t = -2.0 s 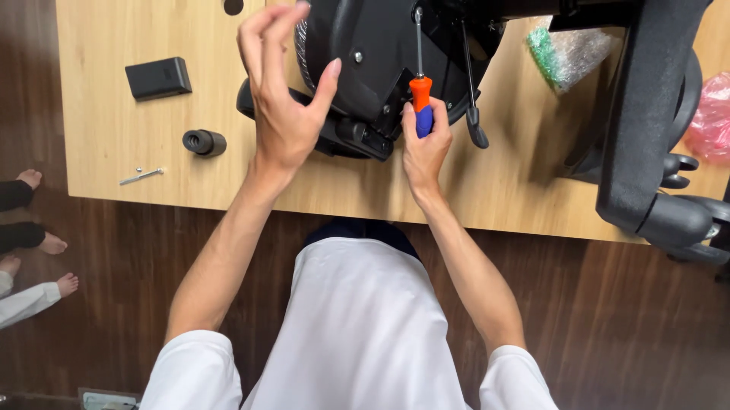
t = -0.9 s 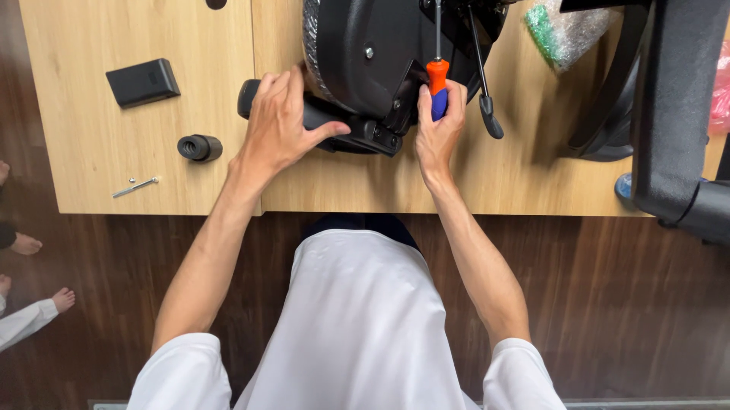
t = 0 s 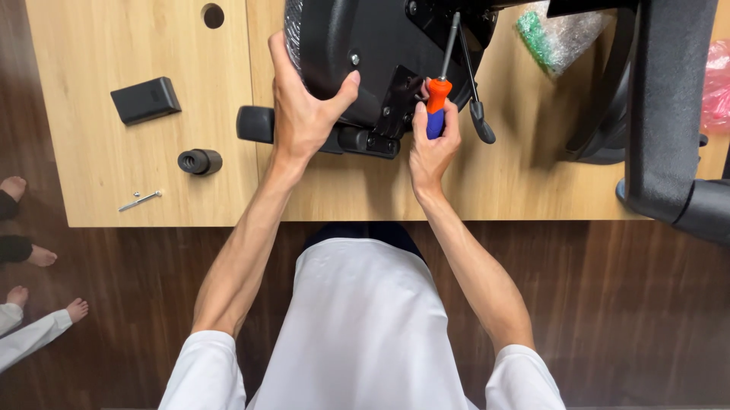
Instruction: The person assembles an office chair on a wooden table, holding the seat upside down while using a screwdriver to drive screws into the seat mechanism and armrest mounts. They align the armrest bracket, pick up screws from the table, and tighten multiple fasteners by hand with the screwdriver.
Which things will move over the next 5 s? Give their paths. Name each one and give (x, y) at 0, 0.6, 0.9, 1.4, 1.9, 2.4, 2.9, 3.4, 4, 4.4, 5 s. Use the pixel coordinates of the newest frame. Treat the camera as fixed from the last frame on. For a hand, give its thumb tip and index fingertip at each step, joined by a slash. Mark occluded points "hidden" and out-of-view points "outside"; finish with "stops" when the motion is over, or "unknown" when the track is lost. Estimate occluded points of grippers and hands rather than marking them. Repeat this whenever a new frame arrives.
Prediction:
orange and blue screwdriver: (439, 88) (414, 69) (420, 62) (423, 71) (425, 66) (424, 65) (434, 80) (444, 147) (442, 154) (441, 154) (443, 148)
right hand: (421, 104)/(431, 88) (412, 89)/(419, 81) (411, 81)/(418, 84) (414, 90)/(419, 89) (417, 85)/(424, 83) (416, 86)/(428, 83) (425, 104)/(448, 88) (447, 176)/(465, 158) (444, 181)/(459, 166) (441, 178)/(457, 165) (444, 167)/(456, 152)

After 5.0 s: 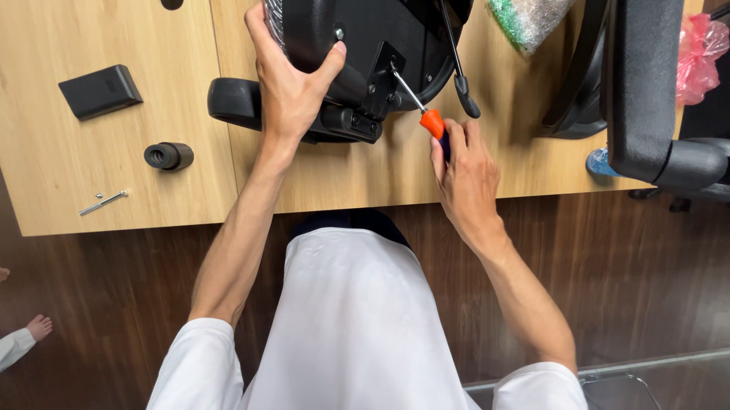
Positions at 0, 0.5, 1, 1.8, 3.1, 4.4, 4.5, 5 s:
orange and blue screwdriver: (431, 120) (444, 100) (452, 81) (460, 86) (468, 78) (464, 79) (464, 86) (463, 86)
left hand: (340, 46)/outside (344, 45)/outside (343, 44)/outside (346, 48)/(286, 2) (347, 50)/(285, 3) (353, 51)/(289, 5) stops
right hand: (434, 139)/(445, 124) (451, 115)/(464, 94) (466, 83)/(494, 79) (480, 80)/(488, 89) (496, 81)/(510, 69) (481, 102)/(502, 70) (481, 97)/(501, 85) (478, 106)/(496, 82)

